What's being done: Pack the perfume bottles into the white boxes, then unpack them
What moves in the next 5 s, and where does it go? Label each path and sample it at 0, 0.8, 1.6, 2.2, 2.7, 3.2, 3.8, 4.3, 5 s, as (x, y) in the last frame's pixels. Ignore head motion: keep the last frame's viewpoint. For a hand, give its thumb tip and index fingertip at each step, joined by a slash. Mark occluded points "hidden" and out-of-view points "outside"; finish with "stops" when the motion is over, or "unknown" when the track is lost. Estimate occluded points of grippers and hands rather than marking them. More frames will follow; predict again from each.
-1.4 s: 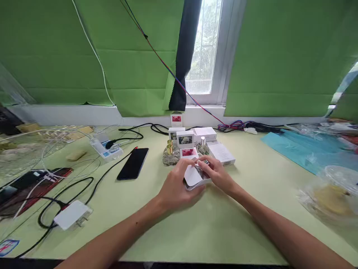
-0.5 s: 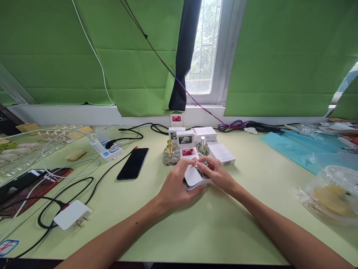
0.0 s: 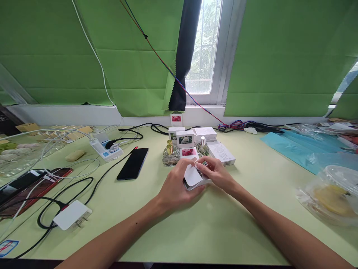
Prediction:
right hand: (196, 164)/(197, 170) (195, 167)/(195, 172) (196, 164)/(198, 175) (195, 167)/(196, 178) (194, 167)/(196, 178) (195, 166)/(199, 178) (196, 165)/(196, 177) stops

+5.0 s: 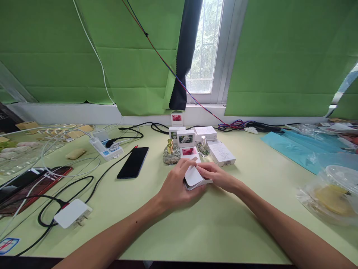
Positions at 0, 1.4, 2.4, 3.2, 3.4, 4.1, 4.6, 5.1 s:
left hand: (204, 185)/(201, 169) (203, 185)/(198, 168) (204, 184)/(198, 168) (203, 184)/(198, 168) (203, 183)/(197, 168) (199, 178)/(190, 162) (198, 181)/(192, 163) (201, 181)/(194, 161)
right hand: (195, 168)/(194, 178) (194, 169)/(195, 178) (194, 171)/(195, 179) (193, 171)/(191, 176) (193, 170)/(190, 174) (200, 160)/(197, 151) (203, 160)/(201, 150) (206, 159)/(203, 152)

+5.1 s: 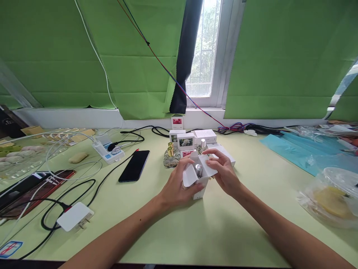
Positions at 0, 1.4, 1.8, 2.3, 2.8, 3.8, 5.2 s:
left hand: (201, 184)/(194, 164) (194, 173)/(193, 167) (197, 179)/(190, 160) (198, 180)/(191, 157) (199, 180)/(193, 158) (198, 180)/(194, 165) (196, 177)/(196, 167)
right hand: (206, 162)/(203, 155) (207, 159)/(202, 148) (204, 157)/(199, 152) (200, 164)/(197, 156) (198, 166)/(197, 158) stops

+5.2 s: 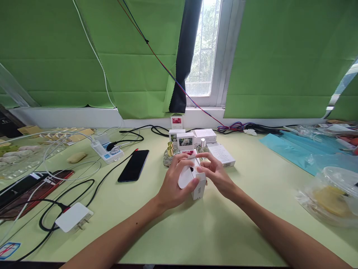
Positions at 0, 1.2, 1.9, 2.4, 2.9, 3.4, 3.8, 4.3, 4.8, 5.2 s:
left hand: (196, 176)/(195, 167) (194, 175)/(196, 163) (194, 175)/(194, 161) (193, 173)/(191, 162) (181, 169)/(180, 158) (191, 174)/(191, 159) (196, 175)/(195, 160) (199, 177)/(195, 160) (199, 179)/(192, 159) (196, 177)/(195, 159)

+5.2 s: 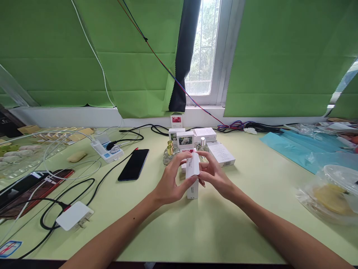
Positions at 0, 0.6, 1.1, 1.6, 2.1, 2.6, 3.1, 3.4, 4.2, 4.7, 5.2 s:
left hand: (196, 176)/(195, 158) (192, 175)/(201, 158) (189, 172)/(197, 157) (184, 169)/(195, 159) (184, 166)/(193, 161) (184, 166)/(193, 161) (184, 166)/(193, 161) (185, 166)/(194, 162) (192, 170)/(195, 161) stops
right hand: (195, 172)/(194, 155) (192, 171)/(190, 155) (191, 171)/(189, 154) (191, 170)/(187, 156) (198, 159)/(188, 160) (198, 159)/(189, 163) (197, 159)/(189, 163) (197, 160)/(189, 163) (198, 160)/(190, 166) (197, 166)/(190, 154) (197, 168)/(189, 155)

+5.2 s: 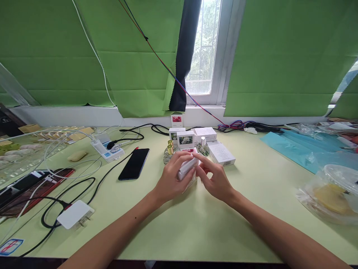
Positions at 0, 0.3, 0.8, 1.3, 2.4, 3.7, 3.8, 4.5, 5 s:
left hand: (193, 169)/(196, 159) (193, 168)/(197, 158) (192, 168)/(196, 159) (191, 167)/(196, 159) (192, 167)/(197, 160) (182, 164)/(194, 160) stops

